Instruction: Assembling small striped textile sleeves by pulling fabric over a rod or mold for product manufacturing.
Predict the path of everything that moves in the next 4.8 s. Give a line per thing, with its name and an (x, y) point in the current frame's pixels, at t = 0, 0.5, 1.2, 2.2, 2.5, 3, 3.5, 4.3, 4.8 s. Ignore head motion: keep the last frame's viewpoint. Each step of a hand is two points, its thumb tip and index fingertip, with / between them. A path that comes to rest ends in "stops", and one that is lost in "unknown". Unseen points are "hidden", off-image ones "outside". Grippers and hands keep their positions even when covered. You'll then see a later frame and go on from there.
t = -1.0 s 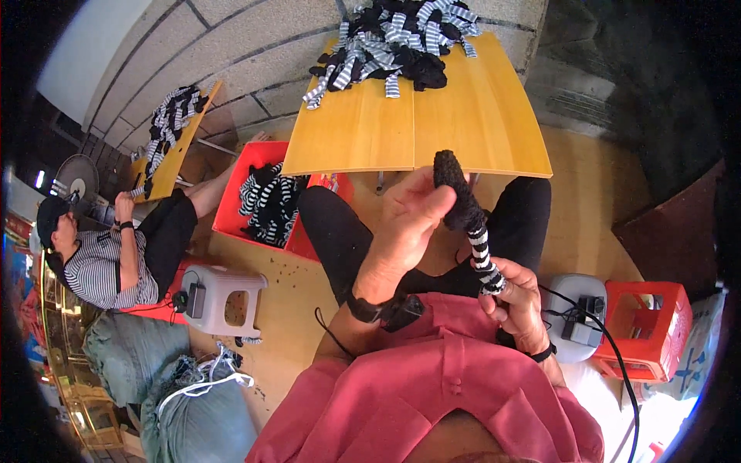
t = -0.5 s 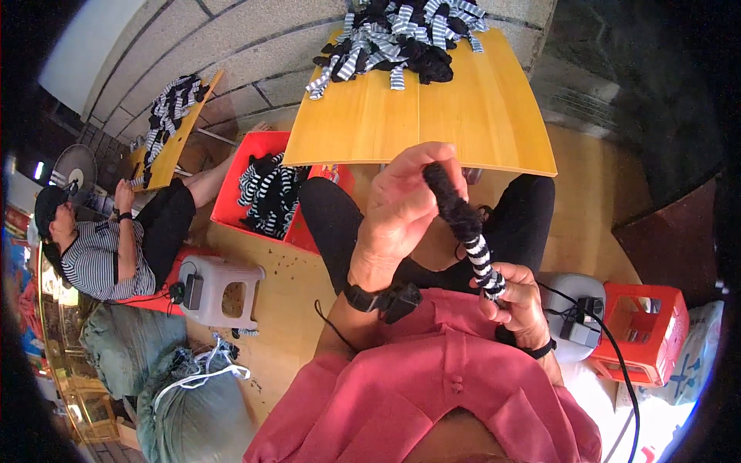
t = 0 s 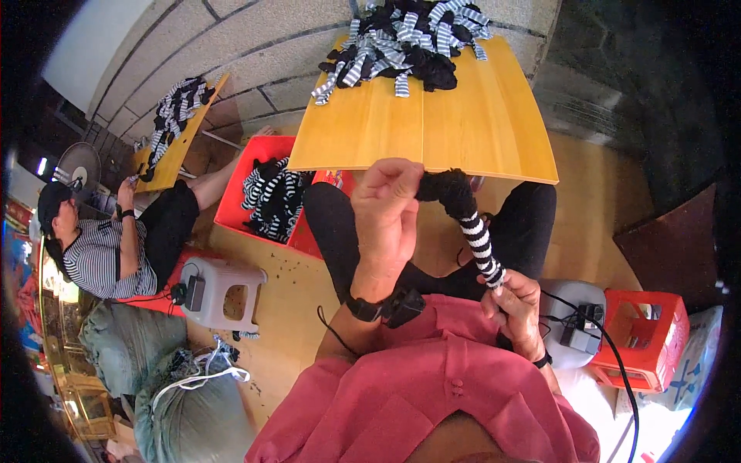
black-and-white striped fabric sleeve with fuzzy black end: (469, 221) (467, 213) (451, 208) (459, 214) (440, 208) (454, 222) (444, 205) (462, 220) (464, 229)
left hand: (406, 172)/(407, 165) (446, 201)/(447, 179) (424, 176)/(410, 159) (450, 202)/(459, 186) (409, 178)/(401, 163) (445, 220)/(424, 205) (420, 189)/(412, 175) (451, 210)/(451, 188) (458, 219)/(477, 208)
right hand: (497, 283)/(484, 280) (496, 282)/(483, 284) (490, 283)/(480, 284) (483, 280)/(474, 284) (482, 283)/(475, 285) (481, 289)/(473, 294) (483, 285)/(477, 283) (485, 279)/(482, 278) (480, 292)/(466, 289)

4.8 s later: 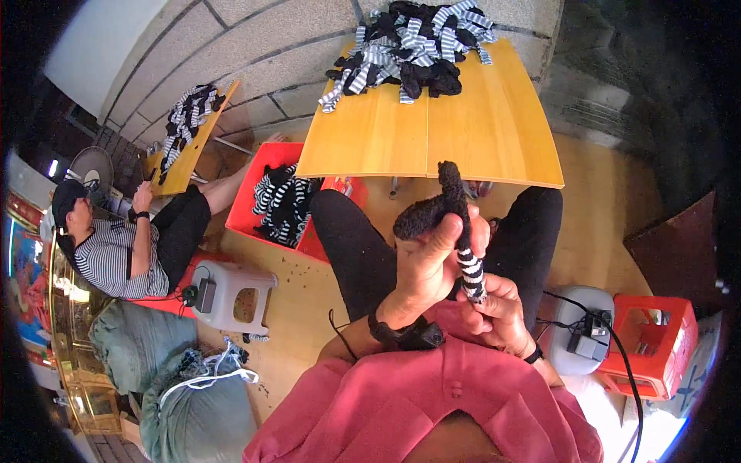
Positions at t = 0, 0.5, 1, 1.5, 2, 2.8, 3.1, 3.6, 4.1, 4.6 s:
black-and-white striped fabric sleeve with fuzzy black end: (461, 235) (478, 210) (446, 224) (461, 221) (463, 217) (447, 228) (440, 220) (417, 220) (410, 216) (422, 201)
left hand: (451, 224)/(471, 214) (465, 213)/(469, 196) (430, 175)/(432, 172) (441, 201)/(424, 209) (389, 186)/(361, 163) (424, 201)/(419, 199) (416, 193)/(414, 190) (391, 189)/(391, 181) (413, 214)/(413, 204) (427, 221)/(430, 213)
right hand: (479, 297)/(465, 294) (489, 275)/(485, 261) (490, 274)/(490, 259) (488, 273)/(488, 259) (495, 271)/(492, 252) (483, 276)/(481, 257) (476, 268)/(472, 252) (468, 267)/(463, 250) (462, 260)/(452, 240) (457, 253)/(451, 234)

